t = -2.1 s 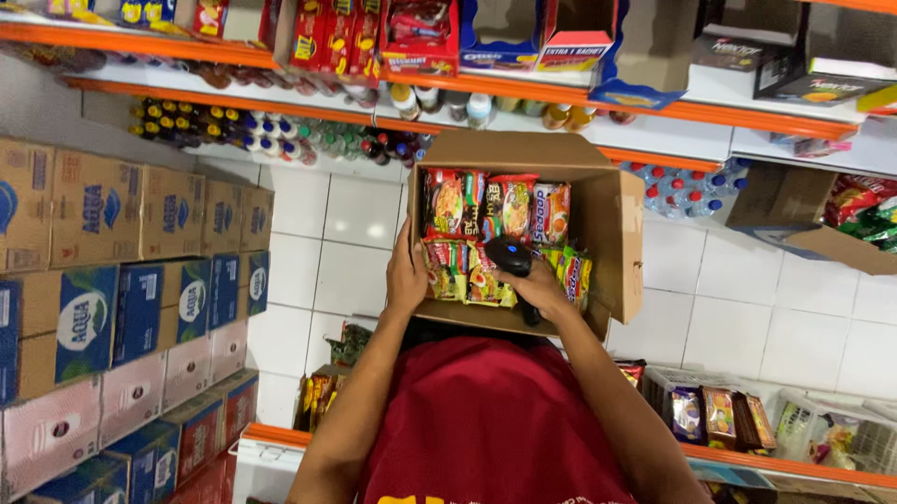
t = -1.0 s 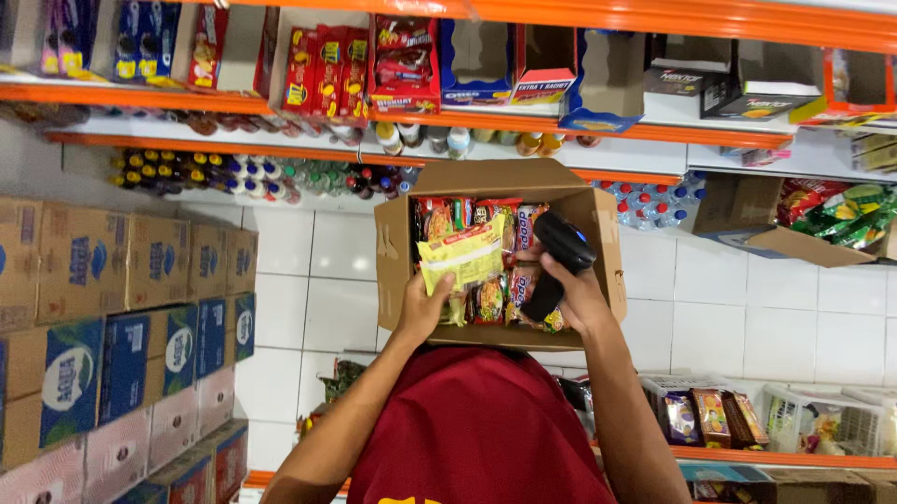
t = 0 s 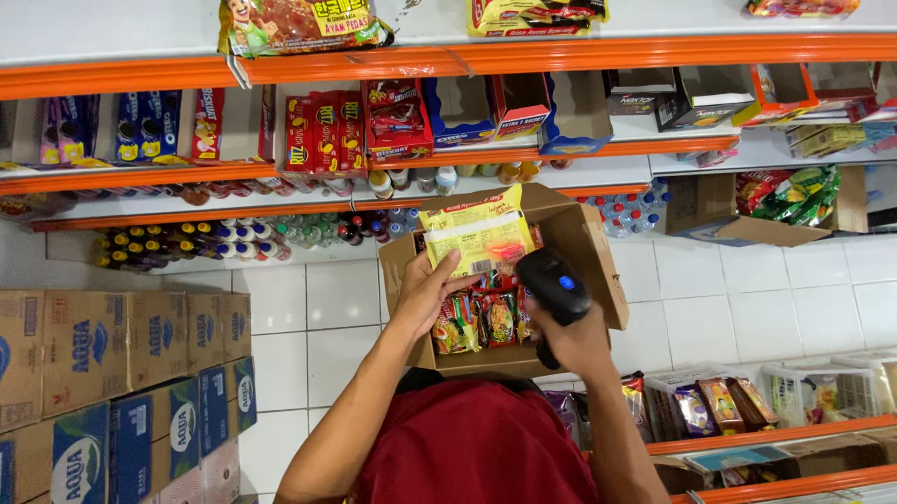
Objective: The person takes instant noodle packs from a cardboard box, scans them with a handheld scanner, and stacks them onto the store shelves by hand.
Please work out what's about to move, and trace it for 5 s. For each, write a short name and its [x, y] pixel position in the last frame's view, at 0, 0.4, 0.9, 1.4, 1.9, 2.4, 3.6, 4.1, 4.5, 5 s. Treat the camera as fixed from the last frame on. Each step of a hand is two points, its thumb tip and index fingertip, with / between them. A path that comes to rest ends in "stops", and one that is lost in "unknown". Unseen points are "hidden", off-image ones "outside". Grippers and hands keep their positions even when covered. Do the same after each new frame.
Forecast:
black handheld barcode scanner: [554, 287] [528, 298] [570, 238] [621, 114] [632, 27] [624, 30] [491, 296] [471, 304] [527, 284] [555, 254]
yellow Ayam Bawang noodle pack: [476, 235] [490, 224] [510, 205] [554, 107] outside outside hidden hidden hidden hidden
yellow Ayam Bawang noodle pack: [455, 325] [455, 325] [455, 325] [455, 325] [455, 325] [455, 325] [455, 325] [471, 328] [491, 312] [489, 256]
left hand: [454, 250]/[466, 245] [469, 244]/[478, 235] [511, 237]/[495, 215] [530, 168]/[543, 108] [532, 10]/outside outside [431, 292]/[424, 277] [442, 291]/[426, 273] [497, 350]/[489, 298] [473, 268]/[478, 261]
right hand: [527, 304]/[532, 296] [509, 316]/[516, 301] [530, 257]/[544, 234] [603, 110]/[593, 84] [583, 52]/[595, 34] [573, 51]/[591, 31] [487, 317]/[484, 307] [474, 325]/[473, 317] [522, 309]/[521, 299] [529, 274]/[536, 246]

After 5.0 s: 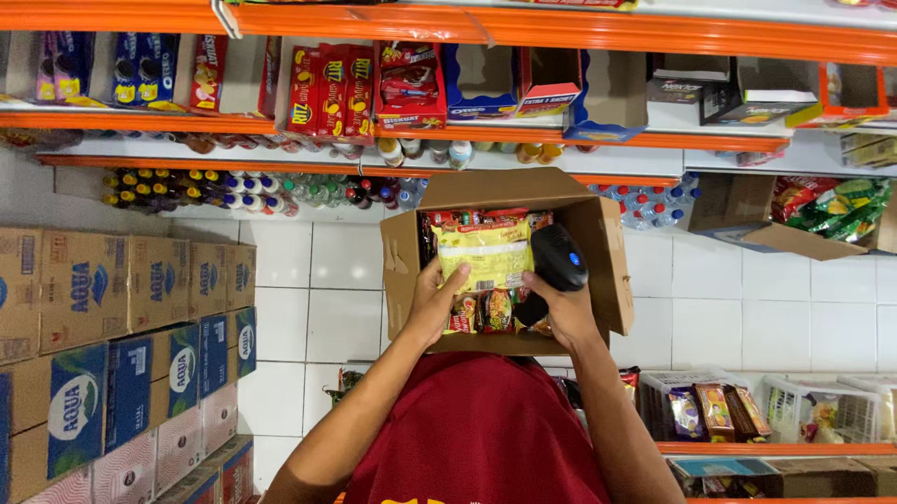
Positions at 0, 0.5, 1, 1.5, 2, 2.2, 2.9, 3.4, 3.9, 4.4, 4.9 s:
black handheld barcode scanner: [556, 262] [599, 253] [544, 289] [551, 287] [607, 218] [637, 162] [690, 13] outside outside [542, 243] [467, 309]
yellow Ayam Bawang noodle pack: [485, 255] [506, 245] [501, 218] [496, 217] [573, 174] [571, 119] outside outside outside hidden hidden
left hand: [466, 267]/[472, 258] [478, 260]/[484, 240] [474, 236]/[482, 220] [479, 239]/[477, 216] [543, 243]/[547, 187] [542, 182]/[552, 128] [549, 32]/outside outside outside [436, 273]/[416, 240] [439, 299]/[424, 264]
right hand: [525, 279]/[537, 249] [561, 265]/[575, 246] [518, 307]/[530, 288] [520, 296]/[539, 276] [643, 204]/[574, 161] [633, 143]/[599, 121] [611, 44]/[642, 27] [601, 24]/[630, 4] [598, 15]/[627, 5] [521, 260]/[530, 245] [471, 332]/[474, 320]

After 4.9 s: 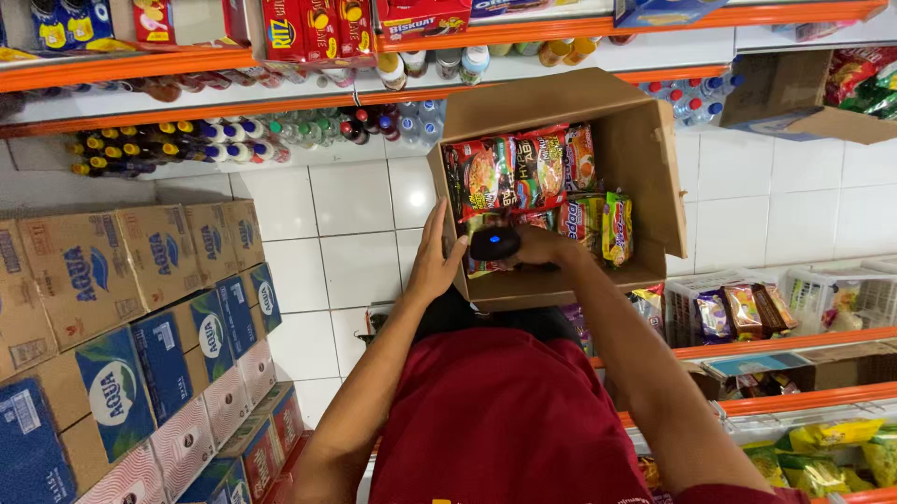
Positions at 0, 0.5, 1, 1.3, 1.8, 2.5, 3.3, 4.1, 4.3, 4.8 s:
black handheld barcode scanner: [493, 244] [487, 228] [503, 240] [551, 232] [609, 226] [678, 206] [707, 143] [718, 158] [645, 200] [615, 217]
yellow Ayam Bawang noodle pack: [484, 252] [489, 259] [517, 274] [537, 272] [571, 256] [598, 221] [602, 176] [576, 145] [567, 136] [560, 133]
left hand: [464, 238]/[442, 198] [466, 238]/[444, 201] [486, 276]/[470, 248] [510, 275]/[483, 242] [548, 270]/[532, 228] [557, 232]/[526, 197] [561, 201]/[526, 154] [546, 181]/[507, 131] [543, 174]/[504, 128] [544, 172]/[500, 128]
right hand: [502, 270]/[502, 254] [485, 252]/[492, 238] [507, 267]/[502, 252] [556, 258]/[544, 242] [603, 230]/[591, 230] [625, 233]/[644, 195] [643, 188]/[664, 158] [675, 185]/[674, 172] [623, 233]/[627, 213] [600, 252]/[602, 243]

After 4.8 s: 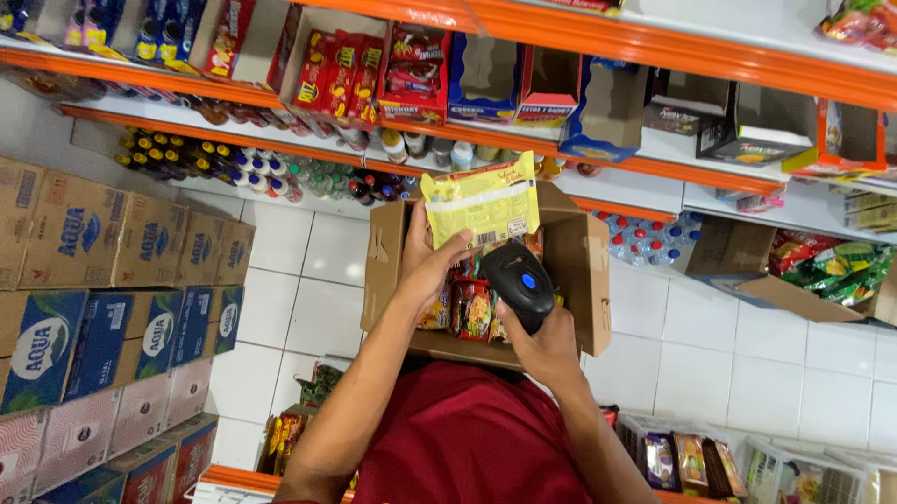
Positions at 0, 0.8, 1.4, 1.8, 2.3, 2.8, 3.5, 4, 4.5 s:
black handheld barcode scanner: [519, 283] [649, 123] [683, 32] outside outside [666, 87] [464, 256] [451, 260] [483, 291]
yellow Ayam Bawang noodle pack: [481, 204] [544, 146] [543, 27] outside outside outside stops
red and black Hype Abis noodle pack: hidden hidden hidden hidden hidden hidden [459, 304] [451, 301] [446, 284]
left hand: [467, 233]/[444, 195] [505, 202]/[514, 119] [520, 75]/outside [527, 33]/outside [511, 18]/outside [432, 104]/[427, 59] [406, 277]/[397, 238] [412, 286]/[400, 240] [432, 295]/[435, 256]
right hand: [500, 308]/[506, 303] [608, 151]/[603, 124] [578, 79]/[623, 34] [583, 37]/outside [580, 36]/outside [609, 97]/[621, 92] [448, 269]/[451, 265] [436, 274]/[452, 259] [468, 300]/[469, 284]

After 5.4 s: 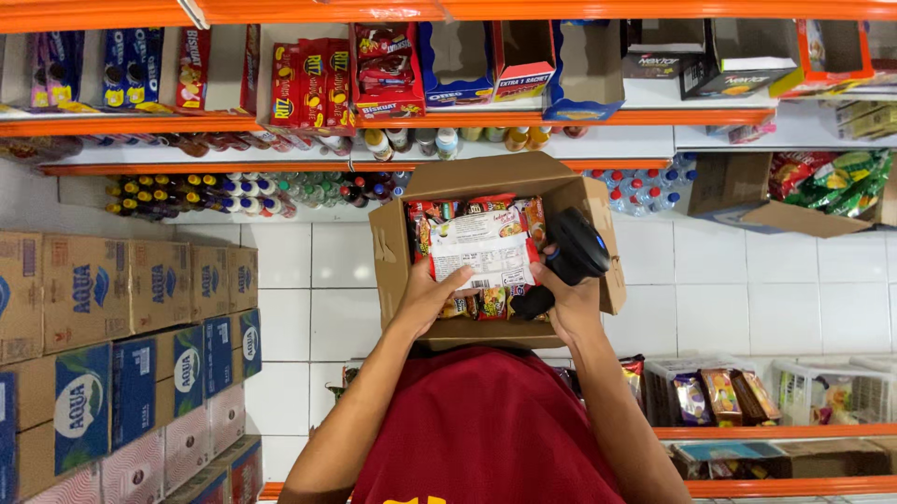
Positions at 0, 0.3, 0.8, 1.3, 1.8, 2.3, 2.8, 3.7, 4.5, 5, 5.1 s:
black handheld barcode scanner: [575, 249] [585, 241] [597, 237] [541, 268] [493, 271] [508, 231] [502, 249] [556, 262] [826, 64] [735, 44] [726, 38]
red and black Hype Abis noodle pack: [481, 249] [490, 249] [495, 226] [481, 213] [451, 214] [452, 252] [411, 262] [455, 276] [668, 89] [658, 25] [654, 10]
left hand: [465, 265]/[468, 254] [475, 270]/[475, 252] [478, 244]/[478, 236] [470, 233]/[470, 223] [436, 230]/[439, 221] [401, 277]/[399, 249] [373, 265]/[374, 230] [407, 237]/[413, 249] [609, 104]/[582, 69] [652, 36]/[645, 25] [650, 40]/[641, 29]
right hand: [531, 271]/[553, 246] [543, 265]/[562, 243] [572, 253]/[574, 245] [532, 292]/[529, 276] [482, 295]/[485, 278] [505, 257]/[478, 241] [461, 258]/[481, 238] [508, 281]/[534, 259] [739, 83]/[774, 65] [726, 82]/[776, 31] [725, 74]/[768, 25]

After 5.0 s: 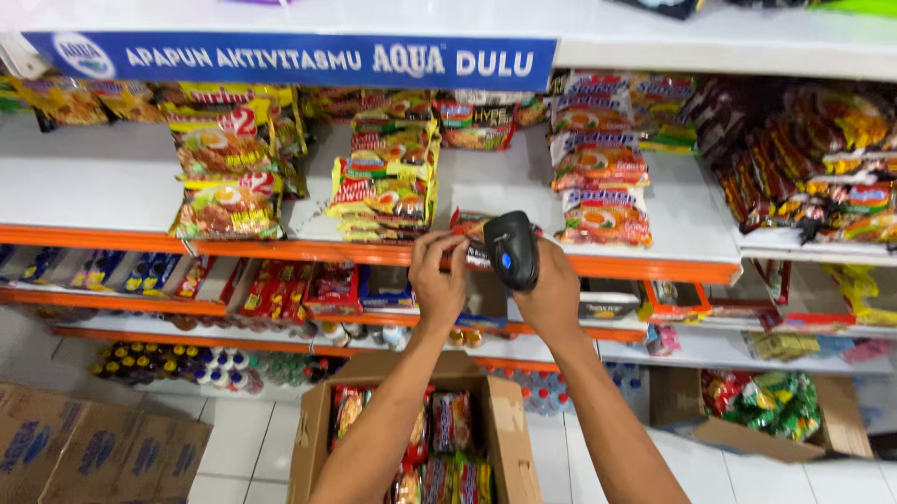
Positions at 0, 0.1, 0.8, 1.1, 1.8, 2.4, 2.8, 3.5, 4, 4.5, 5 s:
black handheld barcode scanner: [512, 251] [508, 247] [471, 250] [471, 246] [463, 390] [468, 402] [474, 405] [498, 389] [514, 377] [508, 363] [513, 357]
red and black Hype Abis noodle pack: [476, 238] [473, 230] [484, 215] [480, 212] [498, 197] stops
red and black Hype Abis noodle pack: [413, 427] [413, 427] [413, 427] [413, 427] [413, 427] [411, 380] [408, 384] [421, 398] [432, 382] [429, 367] [429, 363]
left hand: [464, 244]/[459, 238] [463, 246]/[458, 240] [446, 288]/[429, 256] [445, 293]/[434, 264] [376, 430]/[379, 427] [429, 411]/[418, 410] [425, 413]/[416, 419] [426, 405]/[429, 398] [422, 396]/[428, 378] [425, 387]/[434, 386] [442, 396]/[436, 369]
right hand: [517, 271]/[528, 245] [516, 267]/[525, 241] [498, 268]/[482, 226] [500, 266]/[482, 223] [456, 406]/[461, 390] [455, 416]/[456, 406] [461, 411]/[461, 408] [478, 405]/[482, 388] [479, 408]/[488, 377] [479, 392]/[489, 363] [482, 389]/[492, 361]

